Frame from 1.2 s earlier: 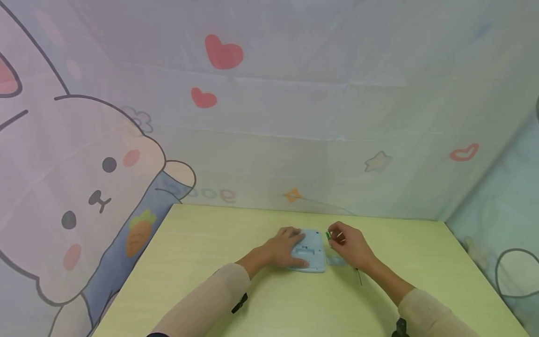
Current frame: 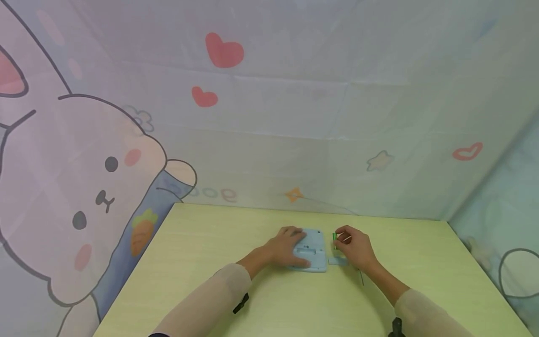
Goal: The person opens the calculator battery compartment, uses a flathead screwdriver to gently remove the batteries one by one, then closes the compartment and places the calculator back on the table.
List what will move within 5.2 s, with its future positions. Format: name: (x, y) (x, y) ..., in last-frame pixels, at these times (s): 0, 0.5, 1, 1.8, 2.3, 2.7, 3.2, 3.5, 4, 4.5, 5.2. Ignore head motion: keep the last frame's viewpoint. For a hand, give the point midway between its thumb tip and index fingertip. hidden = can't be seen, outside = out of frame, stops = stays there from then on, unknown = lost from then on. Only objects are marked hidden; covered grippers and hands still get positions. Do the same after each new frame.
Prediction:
right hand: (329, 234) (328, 236) (329, 238) (329, 241) (330, 240) (330, 240) (331, 239) (331, 237) (333, 238) (333, 240) (331, 247)

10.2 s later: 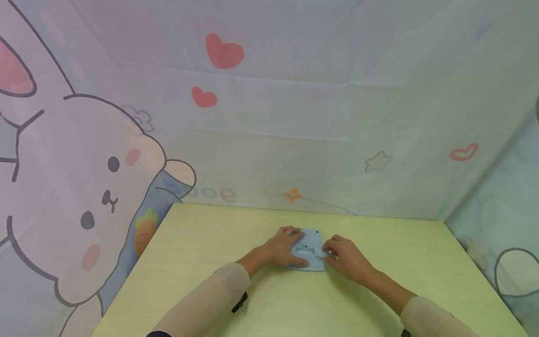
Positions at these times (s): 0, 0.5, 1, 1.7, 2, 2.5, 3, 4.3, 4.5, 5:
light blue battery cover: (323, 253) (318, 252) (313, 249) (306, 248) (305, 248) (302, 248) stops
right hand: (319, 249) (316, 248) (310, 246) (305, 245) (303, 246) stops

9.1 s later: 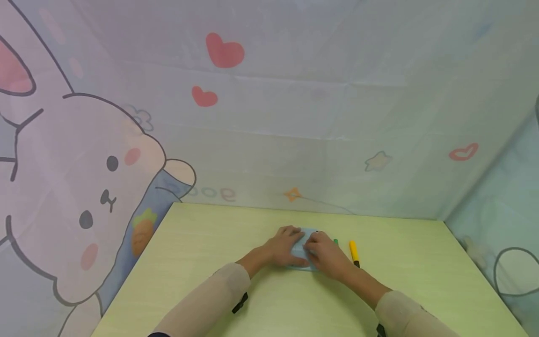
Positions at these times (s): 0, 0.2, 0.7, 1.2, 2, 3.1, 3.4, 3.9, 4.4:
left hand: (302, 242) (302, 242) (302, 243) (302, 244) (299, 243) (286, 240) (286, 241) (286, 236) (287, 228)
right hand: (302, 247) (302, 247) (301, 249) (301, 250) (307, 243) (315, 244) (314, 248) (316, 243) (319, 238)

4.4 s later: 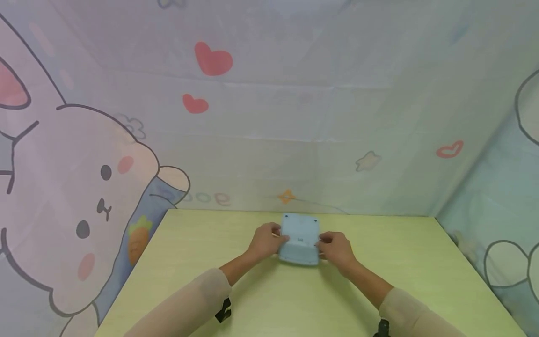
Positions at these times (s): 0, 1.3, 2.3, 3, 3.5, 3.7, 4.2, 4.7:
light blue calculator: (300, 240) (299, 228) (300, 223) (302, 229) (301, 231) (301, 234) (300, 243) (298, 246)
left hand: (282, 228) (279, 216) (278, 214) (280, 218) (279, 224) (279, 227) (278, 232) (279, 236)
right hand: (314, 236) (313, 229) (316, 225) (318, 225) (316, 230) (316, 233) (314, 238) (313, 242)

